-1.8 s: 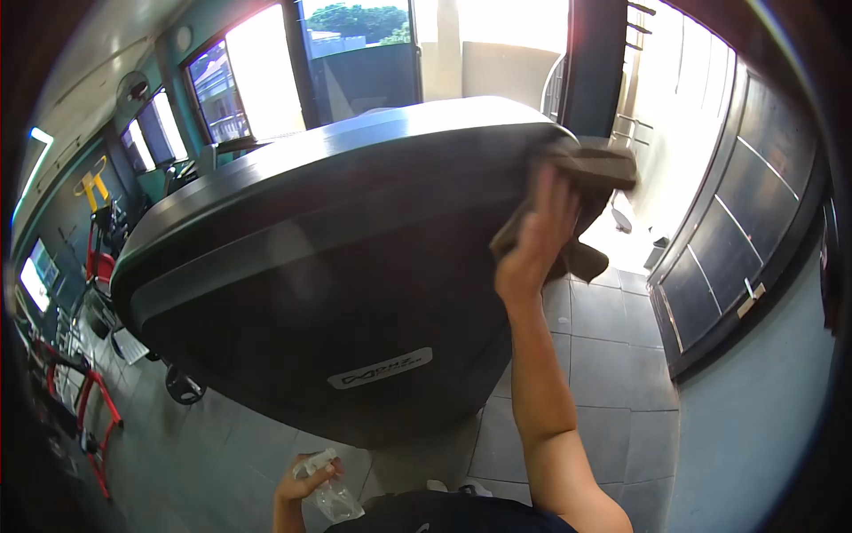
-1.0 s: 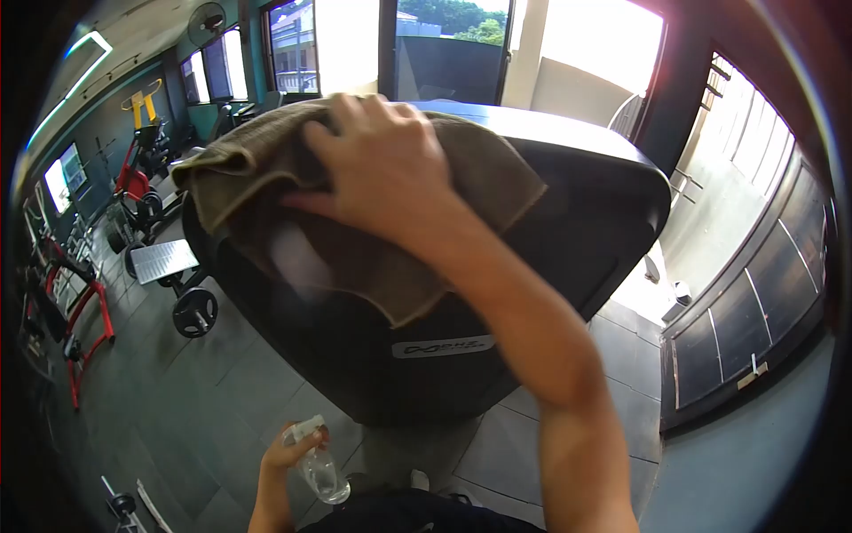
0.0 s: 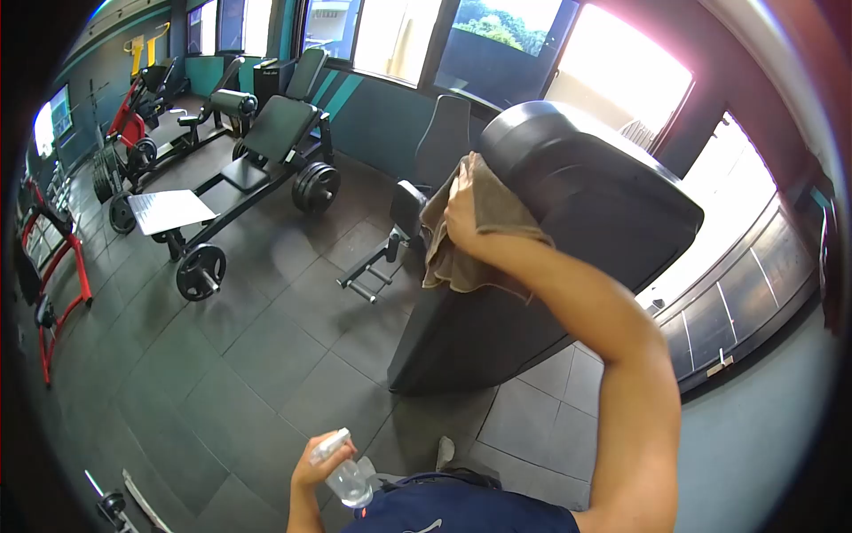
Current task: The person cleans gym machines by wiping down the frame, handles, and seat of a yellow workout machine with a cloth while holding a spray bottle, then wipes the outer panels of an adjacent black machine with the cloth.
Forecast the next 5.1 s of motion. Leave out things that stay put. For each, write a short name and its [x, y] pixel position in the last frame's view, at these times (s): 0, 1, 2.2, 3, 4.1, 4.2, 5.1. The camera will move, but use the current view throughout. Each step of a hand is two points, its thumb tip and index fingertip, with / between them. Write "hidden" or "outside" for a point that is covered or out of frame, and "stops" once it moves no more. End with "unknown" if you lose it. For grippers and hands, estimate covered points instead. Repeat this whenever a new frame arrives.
brown cleaning cloth: [482, 229] [595, 178] [628, 296] [636, 294] [540, 157] [517, 163] [383, 313]
clear spray bottle: [345, 476] [351, 442] [519, 394] [568, 321] [316, 378] [318, 381] [291, 392]
left hand: [351, 450]/[352, 451] [355, 417]/[357, 426] [523, 370]/[511, 375] [574, 307]/[568, 311] [328, 357]/[326, 358] [333, 362]/[330, 363] [297, 381]/[297, 380]
right hand: [456, 214]/[462, 189] [577, 131]/[581, 122] [615, 279]/[636, 275] [631, 275]/[643, 268] [515, 127]/[522, 102] [474, 171]/[477, 150] [402, 312]/[392, 302]

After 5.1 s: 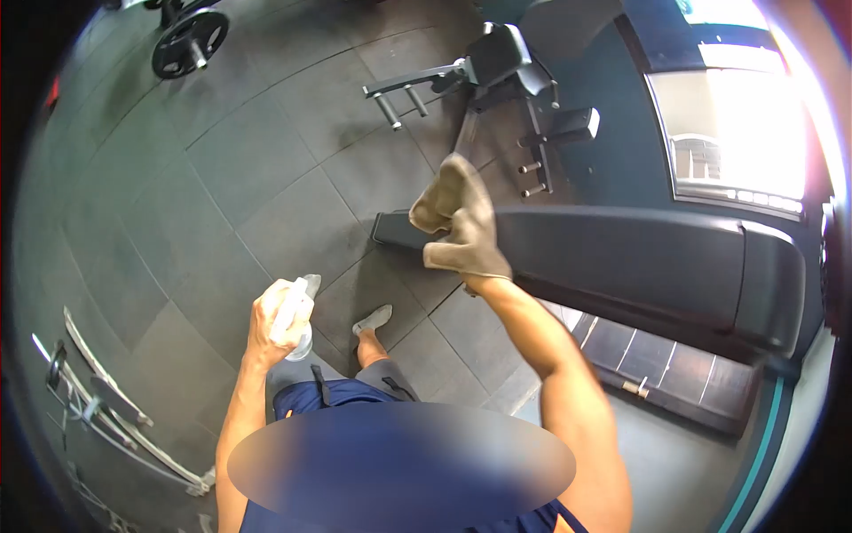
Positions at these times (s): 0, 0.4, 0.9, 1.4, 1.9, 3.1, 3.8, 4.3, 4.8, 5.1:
brown cleaning cloth: [457, 217] [621, 219] [380, 218] [368, 213] [536, 254] [704, 331] [660, 339] [696, 342] [631, 312] [690, 328]
clear spray bottle: [294, 324] [274, 322] [294, 279] [305, 274] [318, 336] [396, 371] [396, 312] [406, 318] [392, 238] [344, 205]
left hand: [306, 306]/[304, 303] [278, 298]/[278, 302] [309, 277]/[303, 269] [319, 275]/[315, 269] [331, 323]/[329, 321] [424, 342]/[410, 343] [423, 271]/[413, 271] [432, 268]/[423, 261] [428, 199]/[427, 182] [390, 172]/[392, 162]
right hand: [483, 231]/[478, 212] [608, 279]/[608, 221] [372, 225]/[375, 217] [358, 212]/[356, 205] [486, 249]/[481, 222] [714, 321]/[715, 314] [678, 331]/[677, 332] [699, 334]/[699, 336] [638, 282]/[650, 282] [713, 311]/[718, 320]

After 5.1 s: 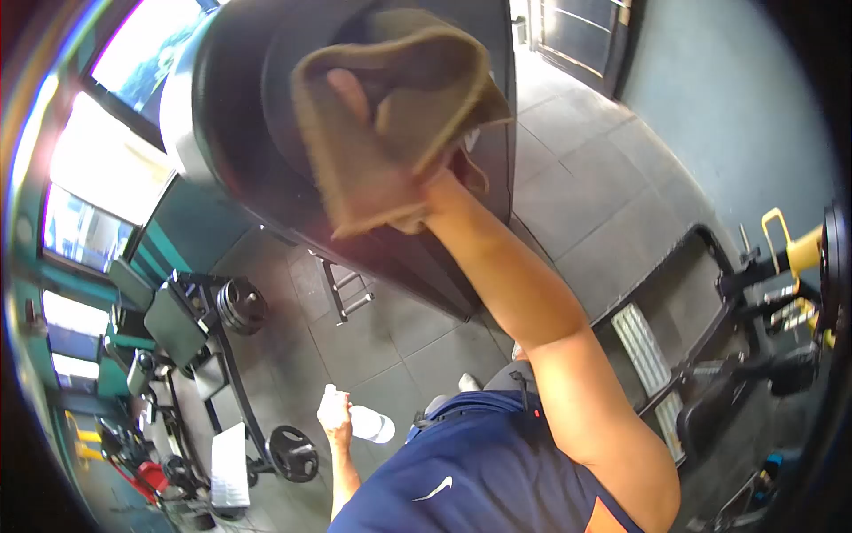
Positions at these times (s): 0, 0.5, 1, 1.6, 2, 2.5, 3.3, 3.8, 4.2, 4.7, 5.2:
brown cleaning cloth: [397, 117] [426, 212] [538, 257] [622, 290] [587, 361] outside [504, 488] [561, 388] [531, 188] [434, 103] [474, 68]
clear spray bottle: [361, 421] [366, 418] [442, 383] [569, 311] [542, 444] outside outside [552, 510] [514, 483] [505, 358] [501, 262]
left hand: [342, 394]/[339, 388] [358, 394]/[360, 395] [449, 361]/[443, 364] [595, 319]/[595, 311] [568, 430]/[577, 399] outside outside [563, 502]/[561, 493] [509, 471]/[506, 467] [497, 342]/[496, 343] [498, 250]/[496, 255]
right hand: [355, 98]/[371, 67] [370, 240]/[381, 205] [532, 228]/[524, 226] [621, 284]/[607, 285] [589, 433]/[585, 392] [477, 508]/[472, 493] [539, 407]/[533, 413] [591, 356]/[575, 346] [516, 220]/[495, 176] [409, 112]/[438, 70] [470, 24]/[490, 1]

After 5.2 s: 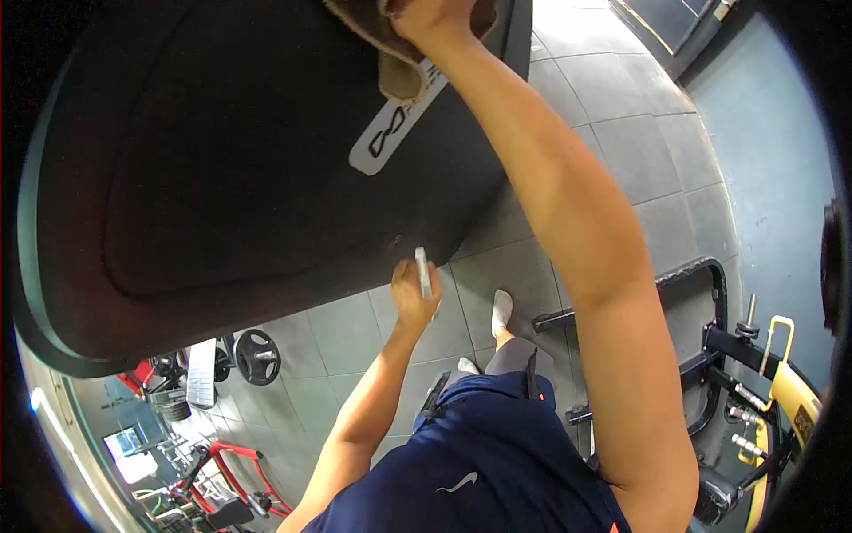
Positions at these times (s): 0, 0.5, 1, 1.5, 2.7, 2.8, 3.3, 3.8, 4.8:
brown cleaning cloth: [399, 40] [389, 16] [371, 152] [324, 236] [445, 262] [432, 234] [424, 217] [473, 115] [522, 134]
clear spray bottle: [426, 282] [440, 290] [302, 365] [293, 357] [318, 359] [321, 360] [338, 362] [365, 347] [427, 353]
left hand: [427, 266]/[423, 272] [448, 279]/[445, 276] [310, 348]/[309, 341] [303, 339]/[304, 330] [327, 352]/[322, 348] [315, 356]/[312, 350] [346, 349]/[343, 339] [377, 339]/[373, 339] [439, 346]/[434, 349]
right hand: outside outside [383, 169]/[420, 154] [363, 263]/[384, 252] [430, 252]/[444, 246] [415, 243]/[437, 225] [382, 251]/[417, 216] [425, 128]/[437, 100] [526, 128]/[522, 127]

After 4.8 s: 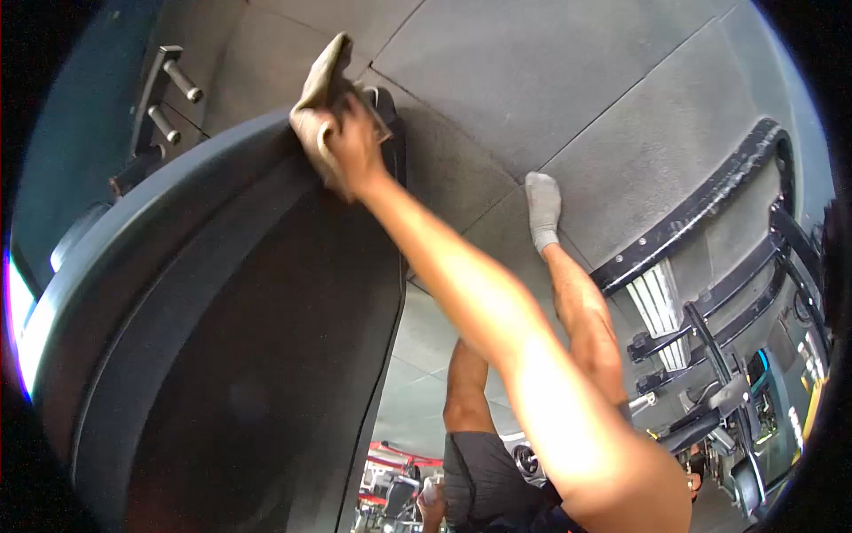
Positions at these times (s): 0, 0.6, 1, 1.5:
brown cleaning cloth: [333, 117] [401, 142] [340, 179] hidden
clear spray bottle: [431, 496] [428, 496] [422, 481] [405, 494]
left hand: [441, 474]/[438, 476] [436, 485]/[433, 485] [432, 474]/[427, 473] [413, 485]/[410, 489]
right hand: [318, 114]/[328, 81] [399, 191]/[400, 189] [383, 237]/[391, 229] unknown

